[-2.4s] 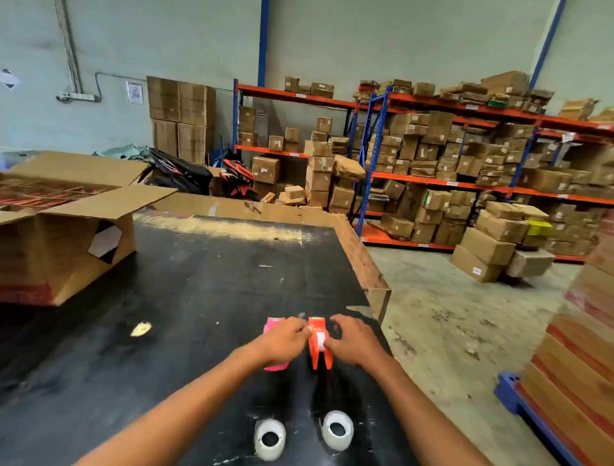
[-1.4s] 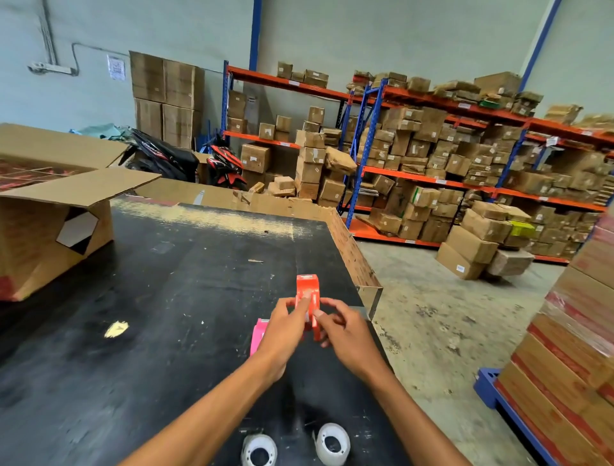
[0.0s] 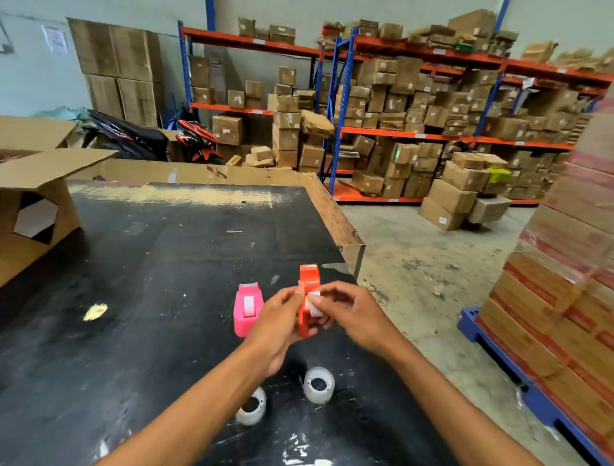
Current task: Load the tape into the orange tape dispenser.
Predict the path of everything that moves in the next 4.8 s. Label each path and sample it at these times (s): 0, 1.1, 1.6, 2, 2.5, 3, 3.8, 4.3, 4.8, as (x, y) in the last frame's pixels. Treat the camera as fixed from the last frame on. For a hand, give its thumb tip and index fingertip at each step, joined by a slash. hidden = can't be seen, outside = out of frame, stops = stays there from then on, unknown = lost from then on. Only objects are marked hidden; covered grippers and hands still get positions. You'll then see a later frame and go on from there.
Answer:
orange tape dispenser: (307, 299) (265, 318) (245, 321) (225, 308) (239, 305) (266, 311) (278, 305) (294, 285) (318, 288)
orange dispenser side cover: (317, 293) (303, 294) (303, 294) (304, 295) (272, 295) (284, 309) (290, 308) (304, 287) (329, 289)
small clear tape roll: (319, 384) (283, 324) (251, 325) (231, 308) (245, 306) (272, 318) (276, 314) (295, 289) (321, 293)
white empty tape core: (315, 304) (379, 389) stops
left hand: (305, 289)/(315, 289) (267, 312)/(274, 315) (240, 312)/(258, 320) (221, 297)/(236, 309) (235, 294)/(251, 307) (259, 303)/(278, 310) (266, 298)/(280, 281) (288, 276)/(293, 265) (315, 277)/(316, 264)
right hand: (312, 298)/(309, 295) (284, 333)/(283, 312) (253, 325)/(254, 313) (303, 294)/(301, 297) (273, 296)/(269, 284) (282, 320)/(283, 292) (291, 289)/(287, 261) (307, 276)/(297, 265) (318, 275)/(319, 274)

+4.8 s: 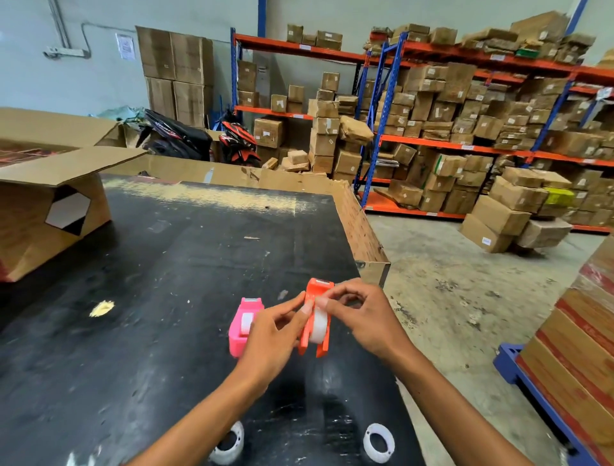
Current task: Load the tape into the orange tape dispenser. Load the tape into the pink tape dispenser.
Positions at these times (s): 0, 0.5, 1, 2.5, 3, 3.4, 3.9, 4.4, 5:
orange tape dispenser: (317, 316) (321, 332) (315, 355) (317, 326) (315, 320) stops
orange dispenser side cover: (326, 322) (331, 337) (326, 364) (326, 333) (325, 326) stops
small clear tape roll: (318, 324) (322, 342) (313, 370) (318, 321) stops
white empty tape core: (247, 323) (247, 323) (247, 323) hidden (244, 321) (254, 316) (263, 303) (293, 354) (277, 453)
clear plastic tape spindle: hidden hidden hidden hidden hidden hidden (263, 303) (292, 354) (265, 456)
left hand: (312, 305)/(317, 289) (322, 322)/(323, 302) (318, 371)/(321, 330) (273, 300)/(276, 291) (248, 335)/(255, 321) (252, 345)/(255, 315) (250, 348)/(256, 320) (291, 353)/(295, 373) (267, 443)/(286, 459)
right hand: (318, 302)/(320, 301) (324, 280)/(322, 283) (321, 309)/(320, 311) (311, 292)/(305, 287) (255, 328)/(243, 313) (254, 328)/(259, 323) (257, 315)/(265, 304) (281, 363)/(286, 348) outside/(279, 422)

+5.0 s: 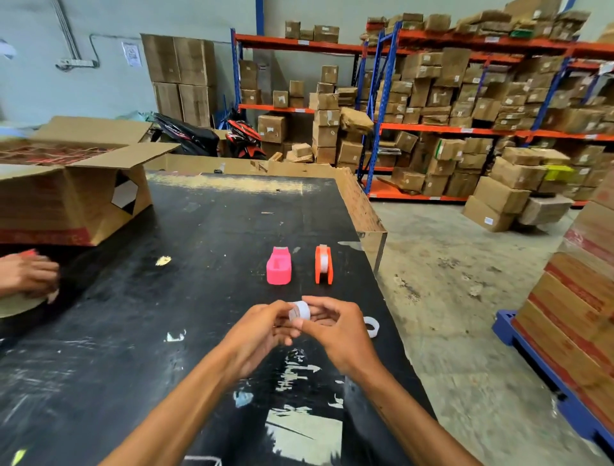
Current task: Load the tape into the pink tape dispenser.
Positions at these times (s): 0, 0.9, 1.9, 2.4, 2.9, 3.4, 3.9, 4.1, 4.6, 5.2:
small clear tape roll: (266, 327) (266, 327) (258, 289) (261, 274) (265, 269) (272, 245) (279, 262) stops
white empty tape core: (300, 311) (320, 314) (325, 333) stops
clear plastic tape spindle: (294, 312) (289, 290) (247, 290) (253, 274) (263, 268) (270, 246) hidden hidden hidden hidden
left hand: (294, 307)/(306, 315) (288, 287)/(292, 286) (247, 289)/(250, 288) (250, 269)/(263, 267) (258, 266)/(274, 261) (259, 241)/(274, 242) (272, 262)/(274, 257) stops
right hand: (292, 319)/(300, 296) (316, 318)/(314, 303) (255, 291)/(262, 266) (257, 281)/(263, 262) (264, 277)/(265, 260) (267, 249)/(266, 246) (274, 254)/(276, 259) (273, 257)/(276, 258) (276, 260)/(279, 251) (276, 261)/(277, 257)

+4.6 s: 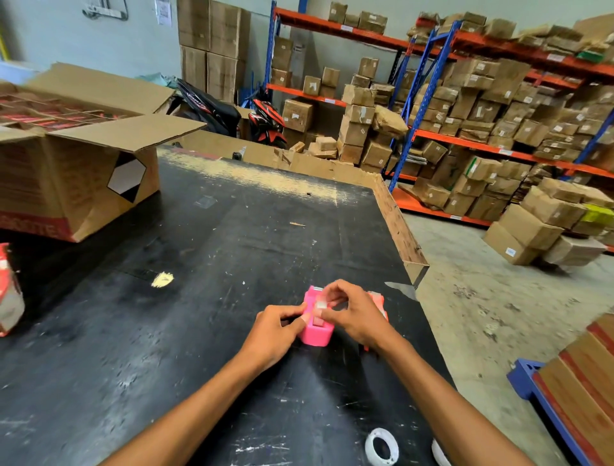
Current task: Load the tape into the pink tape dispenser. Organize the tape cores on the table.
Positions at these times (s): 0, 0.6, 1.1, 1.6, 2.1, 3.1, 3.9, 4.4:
pink tape dispenser: (318, 318) (317, 319) (318, 318) (319, 316) (319, 317) (336, 312) stops
small clear tape roll: (319, 313) (320, 312) (322, 310) (323, 309) (323, 310) (341, 320) (341, 320) hidden
white empty tape core: (440, 454) (440, 454) (440, 454) hidden hidden (441, 444) (308, 369) (287, 326)
white empty tape core: (382, 447) (382, 447) (382, 447) (382, 447) (382, 447) (382, 447) (260, 354) (256, 325)
left hand: (307, 315)/(307, 301) (308, 316)/(310, 303) (322, 315)/(311, 314) (326, 313)/(309, 316) (323, 316)/(310, 317) (398, 399)/(381, 373) (271, 365)/(264, 355) (260, 331)/(259, 307)
right hand: (316, 310)/(320, 296) (315, 312)/(315, 302) (318, 294)/(319, 297) (316, 280)/(318, 283) (319, 289)/(317, 290) (444, 459)/(433, 412) (305, 387)/(307, 362) (281, 330)/(283, 311)

